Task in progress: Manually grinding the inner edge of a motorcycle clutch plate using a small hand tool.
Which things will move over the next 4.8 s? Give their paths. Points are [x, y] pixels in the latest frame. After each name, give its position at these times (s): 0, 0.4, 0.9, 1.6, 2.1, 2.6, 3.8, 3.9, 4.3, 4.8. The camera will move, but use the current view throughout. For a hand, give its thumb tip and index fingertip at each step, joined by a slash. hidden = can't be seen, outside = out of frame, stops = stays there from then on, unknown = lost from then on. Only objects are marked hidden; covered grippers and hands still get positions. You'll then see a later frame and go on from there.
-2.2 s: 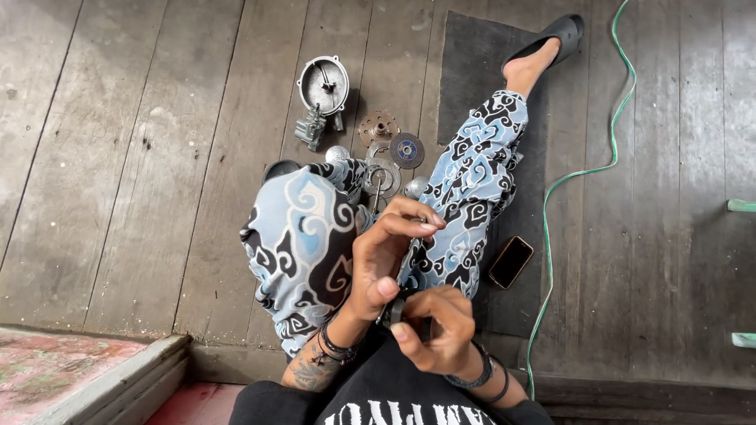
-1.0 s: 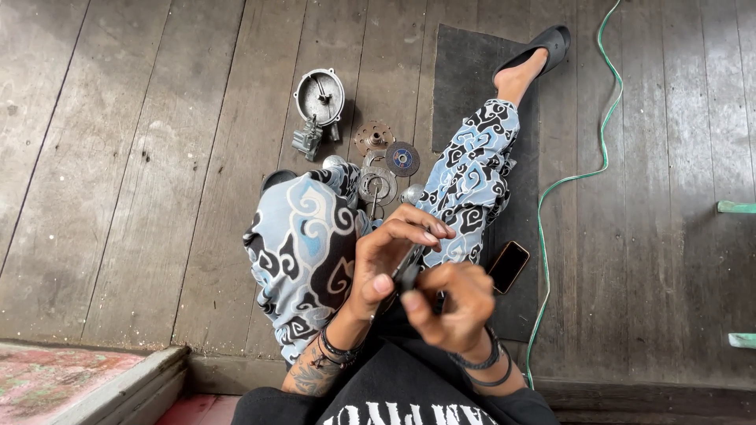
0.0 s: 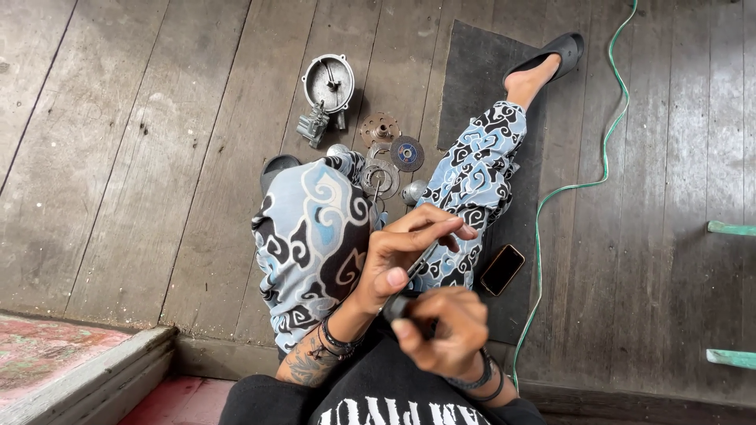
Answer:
small dark abrasive tool with blue handle: [396, 309] [387, 315] [409, 305] [403, 305] [415, 287] [420, 275] [417, 292] [419, 288] [426, 281] [473, 267]
left hand: [407, 274]/[461, 226] [402, 275]/[457, 229] [410, 285]/[468, 232] [396, 279]/[451, 219] [395, 282]/[446, 237] [391, 265]/[433, 232] [381, 247]/[425, 222] stops
right hand: [396, 319]/[411, 325] [388, 324]/[400, 326] [409, 313]/[423, 313] [402, 318]/[407, 320] [410, 300]/[421, 307] [418, 286]/[426, 291] [416, 304]/[424, 309] [420, 299]/[428, 305] [427, 289]/[435, 297] [478, 275]/[471, 260]

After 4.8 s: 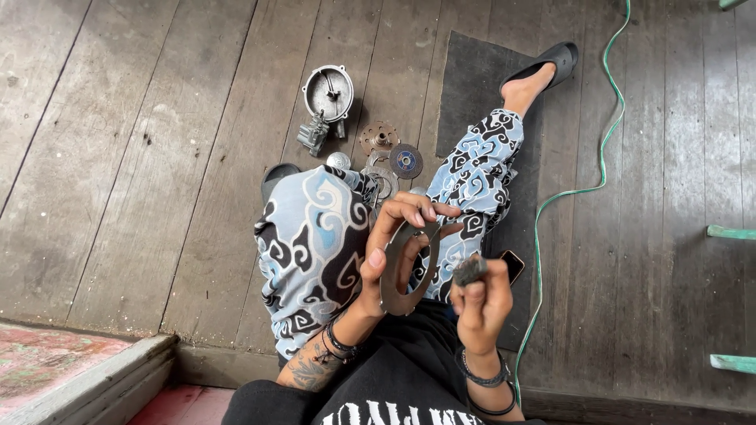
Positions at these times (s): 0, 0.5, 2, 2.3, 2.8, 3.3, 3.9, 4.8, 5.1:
dark metal clutch plate ring: [409, 267] [431, 262] [430, 260] [422, 258] [410, 251] [413, 254] [406, 251] [421, 260] [413, 256]
small dark abrasive tool with blue handle: [469, 272] [488, 273] [454, 284] [456, 277] [418, 301] [452, 268] [413, 303] [466, 244] [449, 255]
left hand: [383, 249]/[421, 224] [378, 284]/[460, 211] [422, 295]/[463, 202] [411, 290]/[455, 200] [390, 276]/[436, 197] [394, 279]/[442, 197] [376, 285]/[432, 200] [410, 298]/[454, 215] [401, 295]/[443, 208]
right hand: [475, 279]/[467, 265] [453, 270]/[442, 276] [471, 279]/[450, 247] [463, 280]/[469, 263] [421, 306]/[435, 298] [454, 275]/[460, 270] [415, 304]/[425, 302] [463, 261]/[489, 239] [450, 272]/[455, 247]

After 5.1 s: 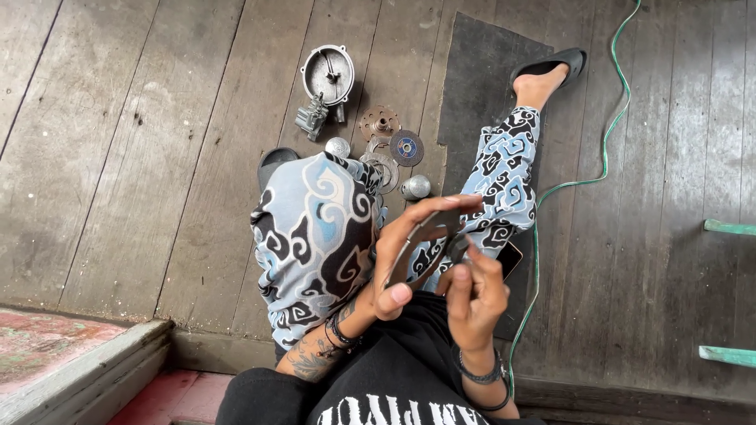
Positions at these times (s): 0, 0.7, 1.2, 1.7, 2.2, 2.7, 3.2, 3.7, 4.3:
dark metal clutch plate ring: [425, 250] [353, 296] [336, 293] [336, 294] [348, 292] [343, 293] [344, 297] [352, 293] [341, 297]
small dark abrasive tool with blue handle: [458, 249] [472, 285] [409, 259] [412, 228] [413, 216] [401, 228] [409, 218] [420, 205] [406, 219]
left hand: [412, 290]/[456, 201] [339, 362]/[367, 233] [329, 352]/[361, 230] [332, 354]/[372, 233] [353, 364]/[381, 230] [345, 357]/[380, 225] [353, 367]/[375, 232] [355, 364]/[384, 231] [345, 359]/[372, 225]
right hand: [459, 266]/[464, 241] [480, 308]/[489, 287] [424, 284]/[418, 261] [424, 258]/[425, 236] [425, 242]/[429, 215] [412, 258]/[418, 231] [417, 241]/[423, 217] [429, 231]/[433, 206] [414, 248]/[421, 225]

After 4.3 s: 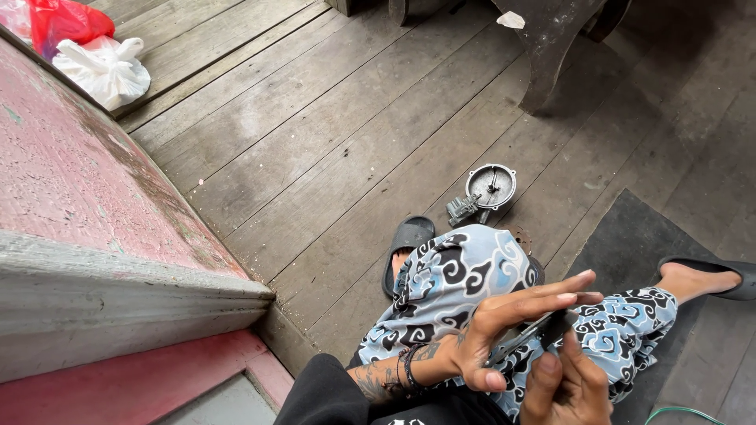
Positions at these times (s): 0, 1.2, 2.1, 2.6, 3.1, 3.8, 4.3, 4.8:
dark metal clutch plate ring: [522, 336] [533, 343] [536, 345] [536, 354] [530, 350] [538, 335] stops
small dark abrasive tool with blue handle: [555, 329] [562, 343] [546, 354] [554, 357] [554, 352] [527, 353] [542, 341] [561, 333]
left hand: [503, 383]/[573, 301] [525, 391]/[589, 309] [523, 394]/[591, 313] [519, 397]/[591, 328] [496, 372]/[593, 320] [513, 364]/[582, 306] [515, 362]/[581, 306] [522, 365]/[585, 308]
right hand: [552, 356]/[566, 342] [563, 376]/[576, 363] [548, 384]/[556, 363] [552, 379]/[553, 356] [551, 379]/[553, 348] [533, 374]/[542, 362] [546, 367]/[564, 362] [561, 368]/[582, 357]

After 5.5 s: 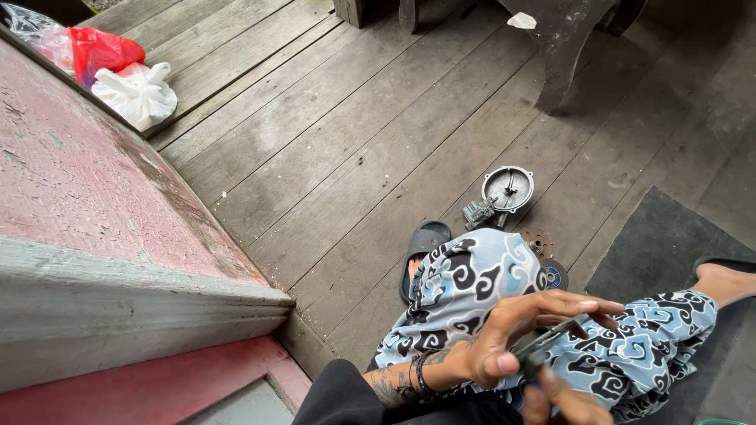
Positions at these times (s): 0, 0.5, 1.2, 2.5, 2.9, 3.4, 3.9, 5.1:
dark metal clutch plate ring: [547, 338] [546, 341] [608, 360] [624, 360] [628, 360] [625, 362] [621, 359] [611, 360]
small dark abrasive tool with blue handle: [532, 360] [518, 370] [559, 381] [605, 369] [585, 366] [592, 354] [580, 354] [584, 356]
left hand: [517, 359]/[587, 311] [511, 354]/[588, 315] [589, 387]/[646, 341] [604, 398]/[656, 339] [620, 379]/[657, 343] [617, 384]/[654, 342] [609, 379]/[646, 338] [596, 372]/[650, 342]
right hand: [565, 377]/[579, 370] [551, 378]/[564, 370] [563, 400]/[574, 393] [603, 391]/[610, 374] [581, 388]/[586, 382] [585, 379]/[601, 366] [577, 378]/[583, 364] [579, 381]/[591, 369]

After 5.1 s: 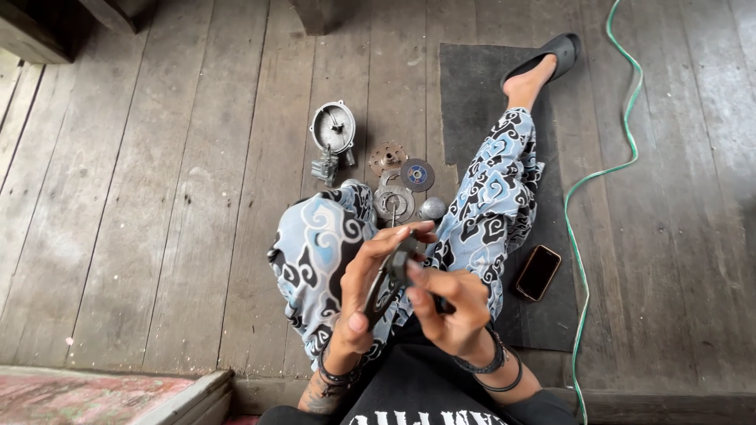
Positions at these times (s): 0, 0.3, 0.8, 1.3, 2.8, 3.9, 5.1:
small dark abrasive tool with blue handle: [399, 267] [382, 305] [408, 276] [410, 261] [384, 318] [387, 303] [431, 275]
left hand: [370, 314]/[413, 234] [363, 314]/[411, 234] [371, 317]/[413, 229] [372, 315]/[413, 231] [364, 321]/[416, 239] [366, 311]/[413, 228] [341, 300]/[407, 240]
right hand: [408, 290]/[409, 274] [396, 323]/[406, 330] [419, 294]/[420, 279] [419, 283]/[421, 266] [392, 331]/[388, 324] [397, 320]/[393, 307] [434, 291]/[438, 279]

